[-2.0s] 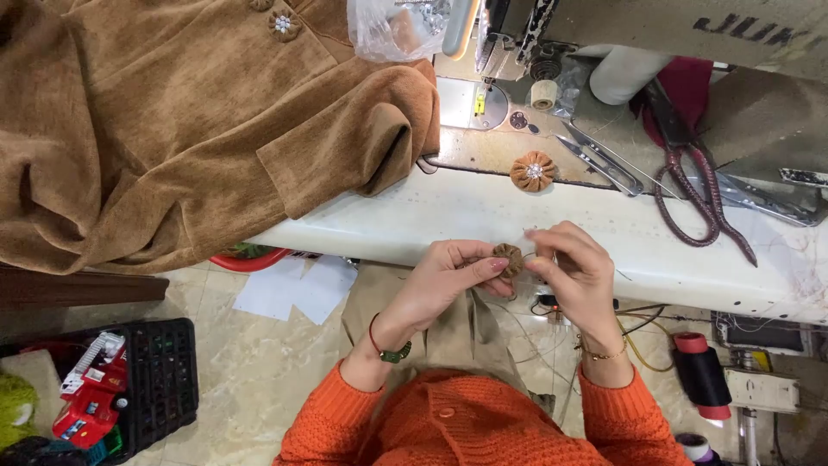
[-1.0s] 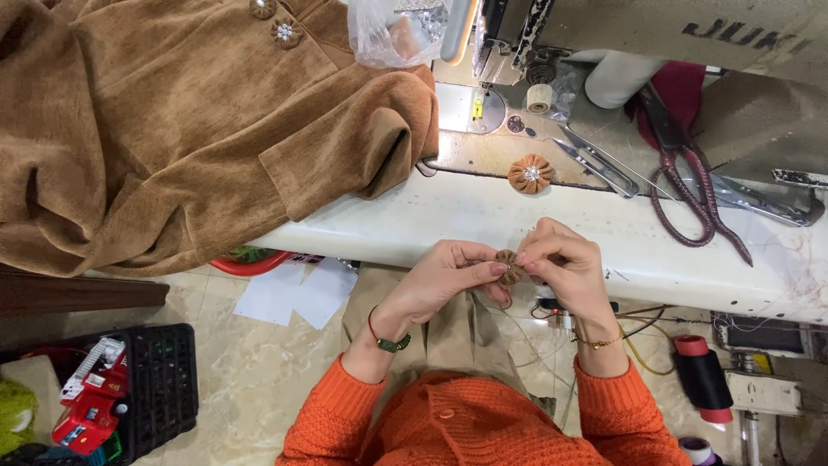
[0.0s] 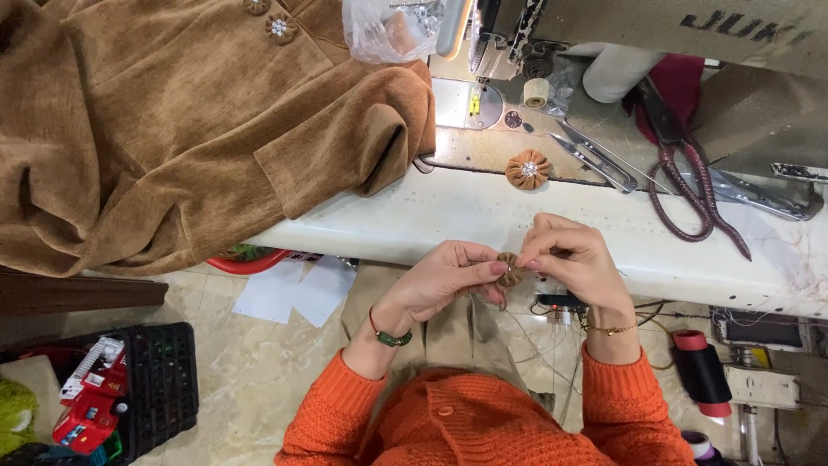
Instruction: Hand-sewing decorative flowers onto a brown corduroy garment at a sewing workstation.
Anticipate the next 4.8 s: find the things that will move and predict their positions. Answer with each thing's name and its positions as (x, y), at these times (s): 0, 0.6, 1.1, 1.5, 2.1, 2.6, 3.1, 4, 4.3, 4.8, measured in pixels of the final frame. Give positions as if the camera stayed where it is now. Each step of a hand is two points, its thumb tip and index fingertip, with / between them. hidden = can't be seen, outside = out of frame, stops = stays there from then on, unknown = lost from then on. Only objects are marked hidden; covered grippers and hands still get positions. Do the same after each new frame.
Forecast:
small brown fabric flower: (508, 268) (517, 250) (526, 250) (521, 242) (497, 224) (490, 221) (508, 232) (503, 226) (506, 227) (496, 226)
sewing needle with thread: (519, 265) (533, 245) (538, 245) (533, 236) (571, 275) (681, 318) (544, 232) (533, 227) (522, 231) (508, 231)
left hand: (503, 269)/(513, 273) (512, 248)/(521, 258) (524, 256)/(530, 250) (522, 247)/(528, 242) (490, 231)/(494, 226) (490, 228)/(489, 214) (506, 238)/(512, 226) (498, 233)/(499, 216) (500, 234)/(503, 217) (506, 239)/(503, 218)
right hand: (522, 262)/(520, 263) (537, 246)/(536, 243) (539, 236)/(530, 236) (537, 229)/(528, 223) (636, 282)/(637, 295) (826, 366)/(822, 373) (555, 241)/(552, 229) (547, 237)/(537, 230) (521, 240)/(522, 228) (526, 241)/(512, 228)

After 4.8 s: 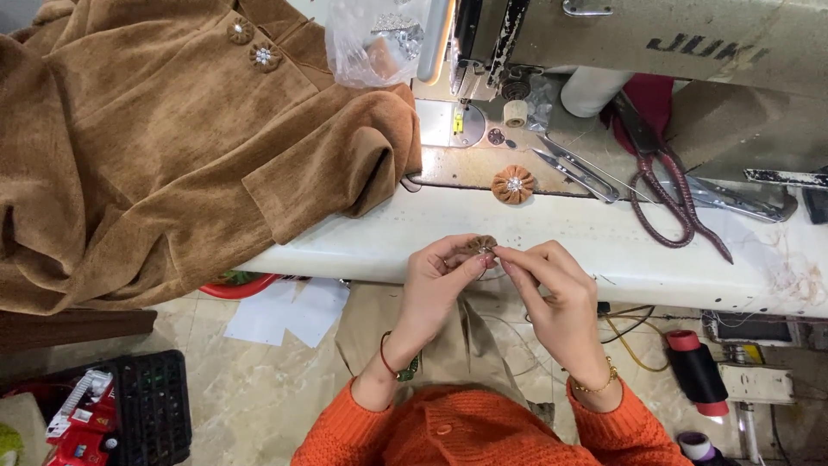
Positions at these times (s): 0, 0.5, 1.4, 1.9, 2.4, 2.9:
small brown fabric flower: (481, 246) (482, 248) (499, 270) (501, 272) (499, 269) (486, 266)
sewing needle with thread: (493, 251) (490, 252) (508, 269) (505, 265) (499, 258) (538, 241)
left hand: (491, 259)/(488, 238) (489, 259)/(485, 241) (502, 281)/(503, 259) (500, 285)/(502, 263) (487, 265)/(496, 259) (480, 259)/(489, 250)
right hand: (510, 261)/(496, 249) (511, 263)/(494, 254) (535, 246)/(507, 232) (504, 258)/(494, 262) (504, 249)/(492, 255) (590, 211)/(579, 211)

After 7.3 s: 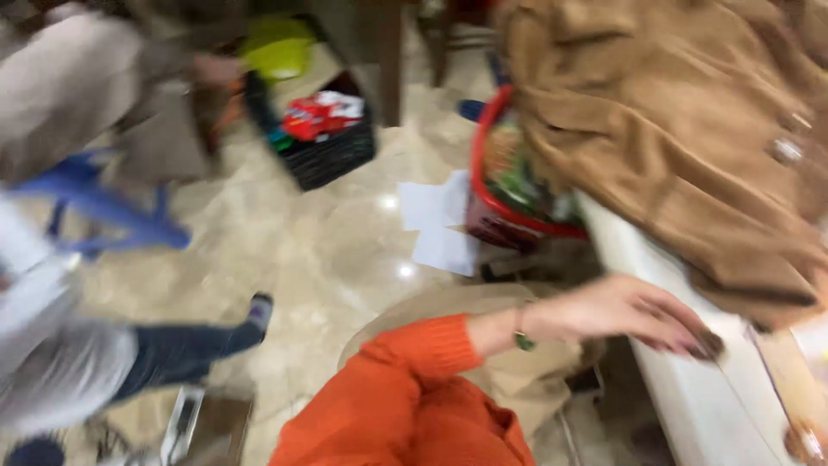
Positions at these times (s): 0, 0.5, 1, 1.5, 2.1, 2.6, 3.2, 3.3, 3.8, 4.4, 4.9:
small brown fabric flower: (708, 344) (674, 301) (687, 323) (680, 320) (682, 317) (672, 289) (672, 272) (675, 273) (679, 276) (678, 279) (674, 286)
sewing needle with thread: hidden (744, 424) (685, 331) (678, 331) (678, 328) (685, 329) (695, 331) (693, 314) (681, 292) stops
left hand: (681, 335)/(702, 327) (660, 295)/(670, 284) (682, 316)/(687, 312) (683, 322)/(684, 322) (678, 318)/(681, 308) (667, 286)/(678, 286) (672, 283)/(683, 257) (670, 280)/(684, 258) (677, 278)/(687, 256) (675, 286)/(682, 264) (673, 290)/(678, 270)
right hand: outside (796, 437)/(785, 441) (681, 336)/(677, 330) (679, 334)/(670, 338) (683, 339)/(686, 332) outside (710, 341)/(708, 338) (703, 321)/(701, 318) (687, 306)/(692, 290) stops

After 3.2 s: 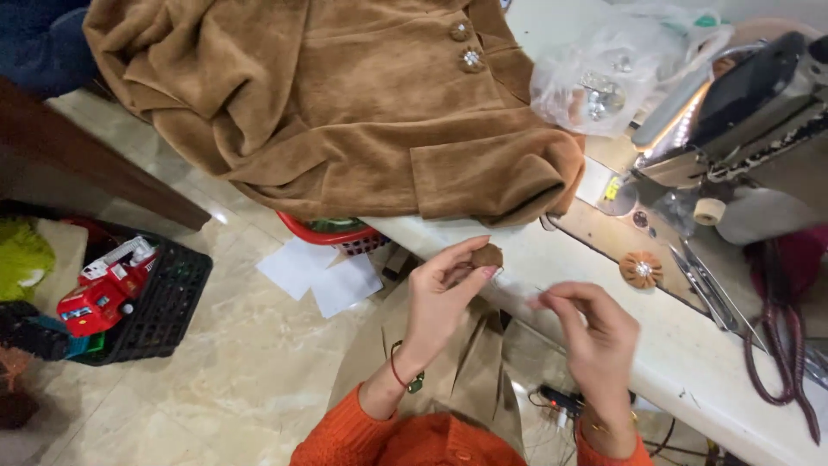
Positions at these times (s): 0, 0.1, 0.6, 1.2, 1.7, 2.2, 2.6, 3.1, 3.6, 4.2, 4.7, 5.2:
small brown fabric flower: (488, 258) (490, 257) (496, 255) (499, 255) (502, 260) (507, 261) (508, 262) (514, 265) (516, 267) (518, 262) (522, 265) (514, 261)
sewing needle with thread: (537, 293) (524, 283) (505, 268) (509, 266) (511, 267) (514, 270) (516, 269) (521, 270) (523, 274) (530, 278) (529, 268) (533, 292)
left hand: (492, 269)/(488, 237) (489, 267)/(489, 237) (494, 259)/(491, 232) (499, 264)/(495, 238) (502, 266)/(497, 242) (505, 264)/(503, 242) (504, 267)/(501, 246) (510, 269)/(513, 248) (512, 272)/(513, 253) (512, 269)/(510, 245) (521, 274)/(525, 253) (512, 269)/(513, 249)
right hand: (551, 294)/(548, 293) (534, 284)/(532, 282) (518, 276)/(511, 263) (520, 278)/(513, 265) (522, 278)/(515, 264) (525, 277)/(520, 265) (526, 276)/(522, 266) (529, 285)/(527, 273) (532, 287)/(529, 275) (531, 288)/(540, 277) (536, 274)/(539, 264) (572, 314)/(559, 313)

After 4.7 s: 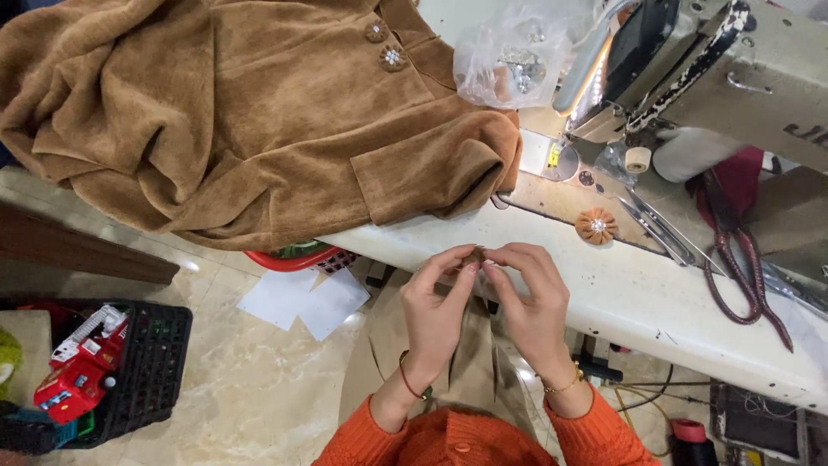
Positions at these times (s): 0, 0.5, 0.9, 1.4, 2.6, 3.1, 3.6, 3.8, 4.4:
small brown fabric flower: (475, 256) (466, 253) (459, 247) (457, 250) (445, 244) (481, 258) stops
sewing needle with thread: (481, 258) (489, 280) (474, 283) (471, 268) (648, 309) (569, 279) (503, 255) (487, 266) (487, 269)
left hand: (475, 265)/(474, 244) (466, 262)/(462, 242) (458, 257)/(450, 237) (455, 259)/(443, 240) (445, 258)/(448, 245) (483, 275)/(478, 254) (491, 277)/(479, 250) (468, 257)/(475, 248) (477, 264)/(472, 251)
right hand: (489, 262)/(489, 252) (528, 295)/(518, 295) (491, 289)/(482, 292) (473, 274)/(482, 241) (738, 298)/(725, 301) (469, 371)/(450, 388) (504, 264)/(502, 257) (500, 279)/(490, 269) (504, 284)/(491, 271)

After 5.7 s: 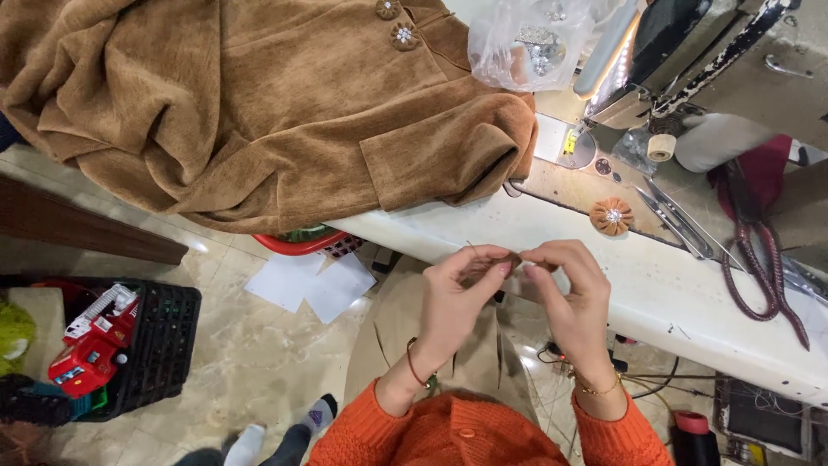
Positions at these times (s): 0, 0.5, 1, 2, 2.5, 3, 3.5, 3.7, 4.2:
small brown fabric flower: (510, 260) (568, 275) (575, 277) (553, 265) (566, 240) (562, 221) (571, 226) stops
sewing needle with thread: (520, 259) (634, 266) (692, 279) (808, 310) hidden hidden hidden hidden hidden
metal thread snips: (677, 220) (677, 220) (677, 220) (677, 220) (677, 220) (675, 216) (582, 251) (582, 247) (587, 246)
left hand: (509, 266)/(508, 251) (564, 270)/(589, 266) (582, 281)/(594, 277) (569, 269)/(584, 274) (567, 233)/(574, 231) (551, 216)/(562, 215) (559, 220)/(562, 224) (555, 222)/(562, 227) (558, 226)/(559, 233)
right hand: (524, 261)/(525, 252) (700, 255)/(684, 255) (740, 264)/(729, 265) outside (786, 254)/(782, 237) (687, 224)/(686, 225) (585, 270)/(590, 258) (582, 263)/(592, 255) (585, 253)/(600, 250)

